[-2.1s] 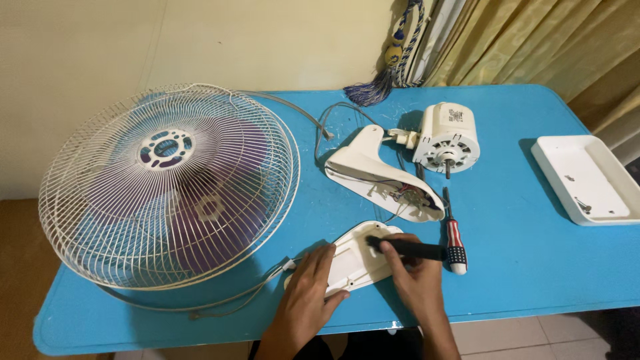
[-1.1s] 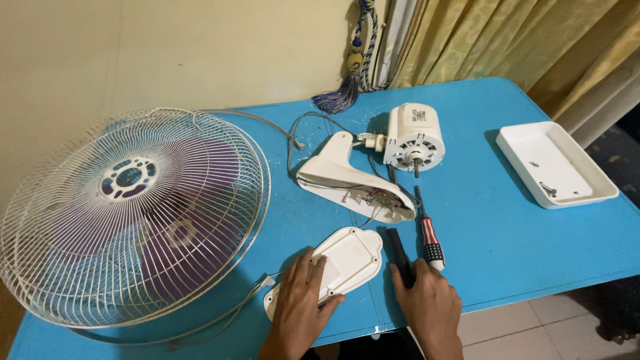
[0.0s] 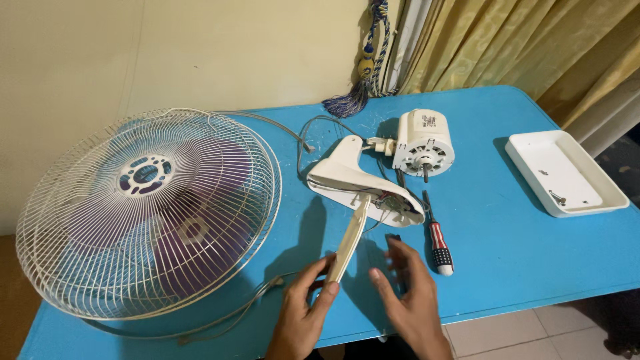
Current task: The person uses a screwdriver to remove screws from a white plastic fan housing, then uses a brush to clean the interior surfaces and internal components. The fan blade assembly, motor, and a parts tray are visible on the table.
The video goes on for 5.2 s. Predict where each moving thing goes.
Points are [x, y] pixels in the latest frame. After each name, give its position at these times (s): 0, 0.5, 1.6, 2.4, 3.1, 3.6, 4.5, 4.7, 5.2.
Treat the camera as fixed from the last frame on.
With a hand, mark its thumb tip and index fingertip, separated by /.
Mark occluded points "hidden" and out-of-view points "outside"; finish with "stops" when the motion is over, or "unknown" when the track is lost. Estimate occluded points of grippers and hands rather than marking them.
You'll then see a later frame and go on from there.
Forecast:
white plastic base cover plate: [345, 252] [347, 271] [346, 260] [330, 289] stops
left hand: [336, 282]/[333, 255] [324, 279]/[346, 281] [364, 312]/[331, 249] [339, 329]/[333, 280] [355, 324]/[345, 276] [370, 311]/[352, 268] [366, 310]/[344, 267] stops
right hand: [371, 272]/[390, 240] [347, 266]/[371, 223] [360, 268]/[382, 246] [358, 294]/[367, 264] [396, 278]/[408, 258] [405, 277]/[420, 253] [398, 287]/[400, 272] [393, 290]/[397, 275] [390, 270]/[397, 257]

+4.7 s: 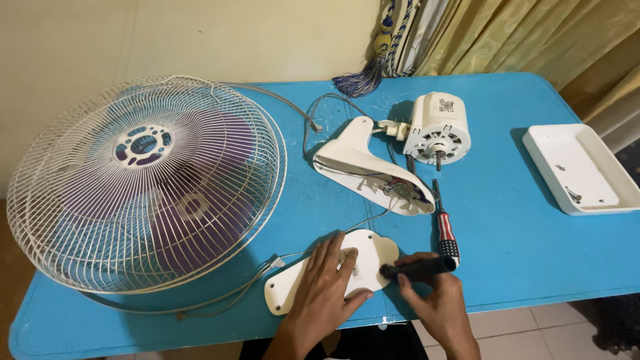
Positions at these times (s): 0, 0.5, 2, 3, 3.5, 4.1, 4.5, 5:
white plastic base cover plate: [336, 272] [336, 272] [349, 264] [355, 256] stops
black cleaning brush: [418, 268] [418, 259] [348, 283] [349, 276] [338, 260] [351, 250] [331, 259] [354, 247]
left hand: [371, 295]/[351, 251] [370, 294]/[350, 251] [344, 300]/[326, 252] [347, 291]/[328, 250] [351, 289]/[328, 250] [351, 299]/[326, 253] [344, 289]/[326, 249] [356, 296]/[328, 252]
right hand: [400, 277]/[405, 262] [398, 257]/[405, 244] [350, 282]/[351, 267] [340, 278]/[342, 262] [345, 273]/[353, 256] [355, 266]/[366, 258] [341, 276]/[347, 260] [360, 258]/[374, 250]

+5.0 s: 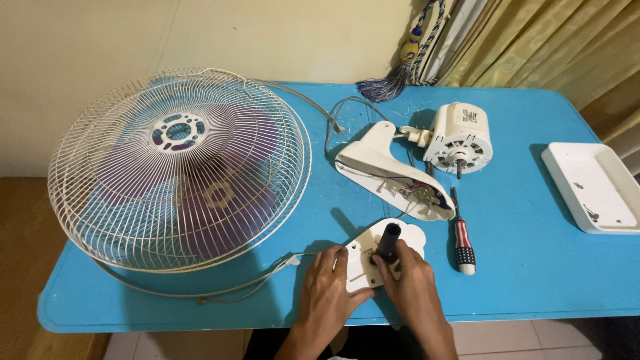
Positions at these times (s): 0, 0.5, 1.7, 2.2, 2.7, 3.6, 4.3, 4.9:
black cleaning brush: [386, 244] [384, 247] [386, 251] [387, 246] [390, 242] [398, 256] [383, 255] [371, 249]
right hand: [376, 259]/[391, 253] [376, 261]/[386, 253] [381, 264]/[389, 255] [378, 256]/[390, 256] [380, 257]/[391, 252] [380, 260]/[387, 255] [370, 271]/[373, 259] [365, 269]/[366, 248]

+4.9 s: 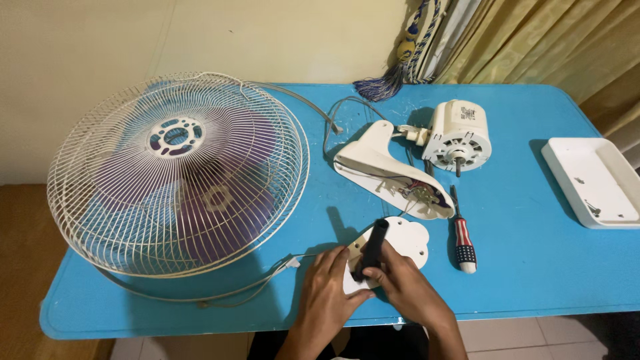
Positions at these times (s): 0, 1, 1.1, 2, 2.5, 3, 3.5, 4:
black cleaning brush: [371, 249] [368, 247] [380, 243] [401, 251] [385, 271] [380, 265] [386, 260] [388, 259]
left hand: [371, 298]/[344, 250] [366, 294]/[344, 251] [369, 298]/[344, 251] [374, 299]/[344, 252] [365, 294]/[344, 250] [365, 293]/[337, 236] [368, 296]/[340, 241] [366, 297]/[340, 244]
right hand: [366, 268]/[366, 248] [362, 272]/[370, 254] [370, 268]/[381, 254] [384, 258]/[396, 248] [361, 274]/[370, 268] [358, 275]/[365, 261] [366, 271]/[374, 260] [367, 270]/[374, 260]

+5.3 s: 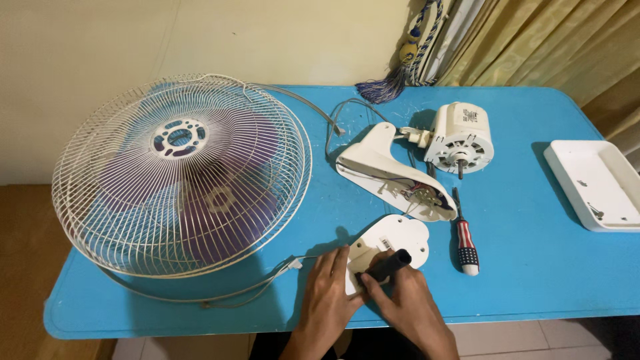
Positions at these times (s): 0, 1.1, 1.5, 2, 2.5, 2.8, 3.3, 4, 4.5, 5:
black cleaning brush: [386, 267] [370, 251] [380, 254] [403, 257] [384, 258] [379, 251] [384, 246] [395, 261] [386, 275] [397, 265]
right hand: [366, 279]/[374, 263] [362, 272]/[373, 262] [362, 263]/[370, 255] [385, 257]/[395, 253] [364, 268]/[370, 262] [370, 265]/[379, 260] [380, 261]/[389, 256] [377, 259]/[385, 256] [365, 278]/[374, 269] [377, 268]/[390, 264]

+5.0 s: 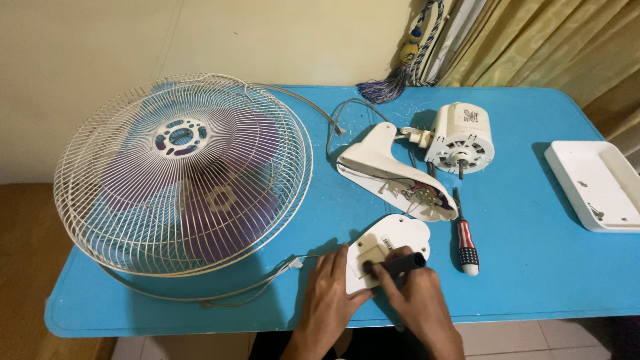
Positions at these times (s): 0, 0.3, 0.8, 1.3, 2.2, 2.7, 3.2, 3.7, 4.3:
black cleaning brush: [396, 265] [390, 263] [378, 248] [377, 247] [403, 246] [395, 246] [378, 253] [378, 252] [411, 243]
right hand: [376, 268]/[390, 263] [372, 268]/[385, 250] [371, 262]/[381, 255] [364, 259]/[374, 253] [387, 252]/[399, 252] [385, 256]/[397, 254] [365, 264]/[371, 264] [361, 260]/[369, 252] [394, 241]/[399, 234]

